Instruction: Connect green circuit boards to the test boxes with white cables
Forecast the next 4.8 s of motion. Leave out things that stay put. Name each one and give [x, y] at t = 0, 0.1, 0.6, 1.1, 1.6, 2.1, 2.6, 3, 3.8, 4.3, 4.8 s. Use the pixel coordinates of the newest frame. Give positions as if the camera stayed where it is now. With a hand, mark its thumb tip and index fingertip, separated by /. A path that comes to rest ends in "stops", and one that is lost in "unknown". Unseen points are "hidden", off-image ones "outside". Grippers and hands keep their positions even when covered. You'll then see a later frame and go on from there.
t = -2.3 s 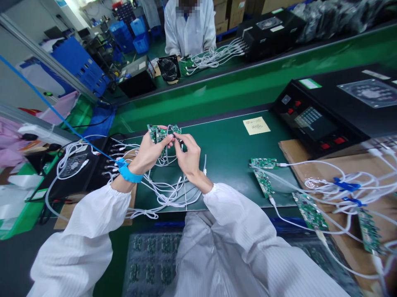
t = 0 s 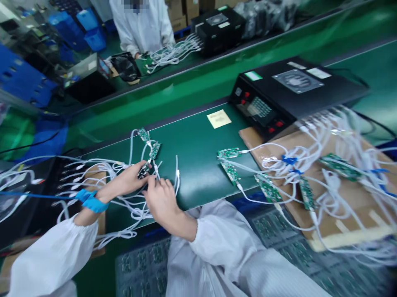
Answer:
green circuit board: [145, 171] [147, 170] [152, 170] [134, 171] [120, 174] [108, 153] [106, 151] [106, 150] [104, 158] [106, 162] [111, 160]
white USB cable: [149, 186] [157, 173] [159, 178] [148, 181] [148, 177] [137, 183] [138, 181] [140, 177] stops
left hand: [153, 175]/[151, 169] [157, 176]/[153, 169] [160, 178]/[156, 170] [148, 178]/[146, 173] [134, 159]/[136, 164] [123, 138]/[128, 142] [119, 134]/[126, 139] [120, 137]/[125, 137] [130, 152]/[119, 150] [131, 153]/[124, 155] [133, 155]/[120, 149]
right hand: [147, 192]/[149, 179] [150, 193]/[151, 178] [156, 194]/[158, 193] [148, 181]/[150, 176] [144, 175]/[147, 176] [136, 179]/[137, 185] [137, 178]/[138, 184] [139, 175]/[139, 179] [142, 172]/[140, 177] [142, 172]/[140, 178] [139, 173]/[141, 168]

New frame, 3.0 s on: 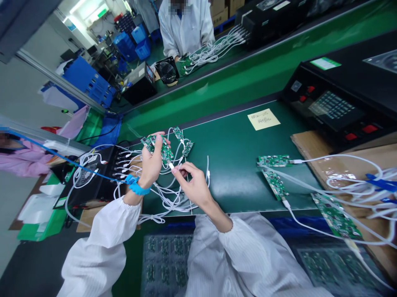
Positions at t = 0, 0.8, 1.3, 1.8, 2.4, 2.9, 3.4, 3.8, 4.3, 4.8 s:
green circuit board: [166, 153] [166, 151] [168, 153] [168, 150] [167, 153] [166, 150] [166, 146] [167, 146] [169, 147] [174, 149]
green circuit board: [150, 144] [148, 151] [149, 154] [153, 153] [147, 157] [146, 155] [148, 145] [149, 146] [149, 147] [159, 154]
flat grey-white cable: hidden hidden hidden hidden hidden hidden hidden [174, 179] [179, 178] [174, 167]
left hand: [162, 134]/[164, 134] [169, 148]/[159, 145] [169, 149]/[163, 150] [170, 151]/[159, 144] [162, 152]/[154, 147] [164, 150]/[155, 146] [166, 141]/[157, 142] [164, 143]/[157, 142] [165, 144]/[159, 142] [174, 152]/[170, 147]
right hand: [173, 170]/[173, 173] [177, 167]/[174, 172] [176, 168]/[173, 172] [174, 168]/[176, 164] [178, 173]/[178, 172] [172, 163]/[172, 166] [170, 157]/[169, 161] [185, 177]/[184, 164] [181, 177]/[180, 179] [173, 159]/[178, 154]

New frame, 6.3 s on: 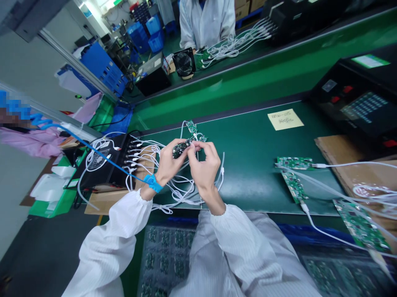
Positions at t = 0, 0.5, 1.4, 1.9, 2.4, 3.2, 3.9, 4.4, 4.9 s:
green circuit board: [187, 144] [192, 147] [198, 149] [190, 142] stops
green circuit board: [179, 149] [183, 151] [181, 147] [163, 141] [192, 172] [185, 180] [194, 165] [198, 142] [204, 141]
white USB cable: [222, 177] [222, 177] [222, 177] [222, 177] [223, 175] [231, 176] [227, 172] stops
flat grey-white cable: [187, 163] hidden hidden [179, 154] [179, 154] [179, 154] [179, 154] hidden hidden
left hand: [190, 149]/[189, 143] [191, 150]/[191, 144] [192, 146]/[189, 141] [175, 144]/[172, 138] [193, 179]/[196, 174] [187, 185]/[190, 176] [206, 172]/[202, 160] [206, 141]/[205, 133] [217, 137]/[215, 127]
right hand: [195, 146]/[192, 145] [196, 145]/[192, 145] [191, 140]/[189, 141] [226, 162]/[230, 162] [226, 169]/[226, 164] [227, 177]/[231, 166] [220, 173]/[222, 167] [218, 169]/[215, 172] [219, 169]/[214, 173]

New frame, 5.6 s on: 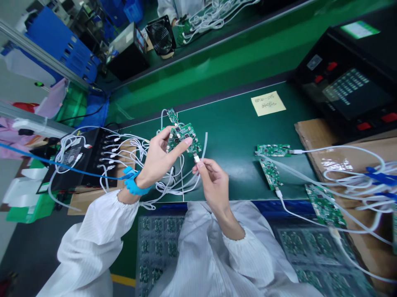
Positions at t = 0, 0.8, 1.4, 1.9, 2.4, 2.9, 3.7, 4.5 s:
green circuit board: [192, 143] [195, 143] [199, 144] [198, 145] [201, 145] [202, 144] [212, 149] [207, 147]
green circuit board: [178, 136] [180, 140] [186, 144] [187, 150] [193, 149] [193, 149] [174, 154] [148, 178]
flat grey-white cable: [205, 146] [205, 146] [213, 149] [202, 156] [202, 156] [203, 157] [196, 165] [195, 151]
left hand: [193, 138]/[185, 132] [201, 144]/[189, 145] [202, 145]/[194, 139] [200, 148]/[199, 143] [203, 149]/[206, 144] [203, 147]/[206, 144] [187, 161]/[184, 154] [159, 185]/[159, 179]
right hand: [199, 162]/[196, 162] [202, 163]/[200, 162] [209, 156]/[209, 147] [207, 150]/[201, 144] [209, 150]/[202, 145] [210, 151]/[205, 147] [205, 137]/[202, 135] [164, 173]/[166, 176]

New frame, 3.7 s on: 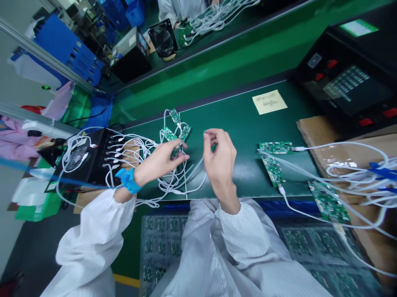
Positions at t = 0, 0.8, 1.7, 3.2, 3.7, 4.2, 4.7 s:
green circuit board: [177, 153] [152, 176] [155, 151] hidden [156, 148] [154, 156] [152, 160]
white USB cable: hidden [165, 172] [169, 174] [175, 169] [172, 166] [152, 169] hidden
flat grey-white cable: [199, 163] [197, 149] stops
flat grey-white cable: hidden hidden hidden hidden [179, 156] [156, 166] [154, 168]
left hand: [190, 159]/[187, 153] [163, 182]/[163, 178] [151, 141]/[152, 141] unknown
right hand: [207, 136]/[204, 134] [168, 171]/[170, 175] [167, 173]/[161, 175] [175, 166]/[173, 171] [175, 166]/[172, 154] [157, 168]/[151, 162] [155, 168]/[149, 165]

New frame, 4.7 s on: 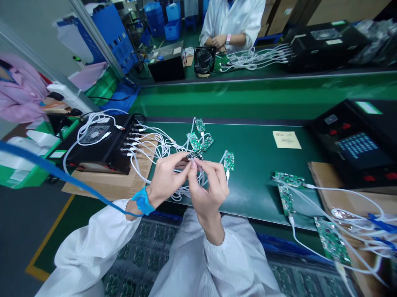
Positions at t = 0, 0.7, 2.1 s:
green circuit board: [192, 157] [196, 158] [222, 163]
flat grey-white cable: [196, 165] [200, 166] [205, 162]
left hand: [194, 164]/[196, 160] [198, 164]/[203, 162] [121, 170]/[101, 161]
right hand: [196, 165]/[193, 160] [199, 165]/[197, 159] [218, 167]/[221, 160]

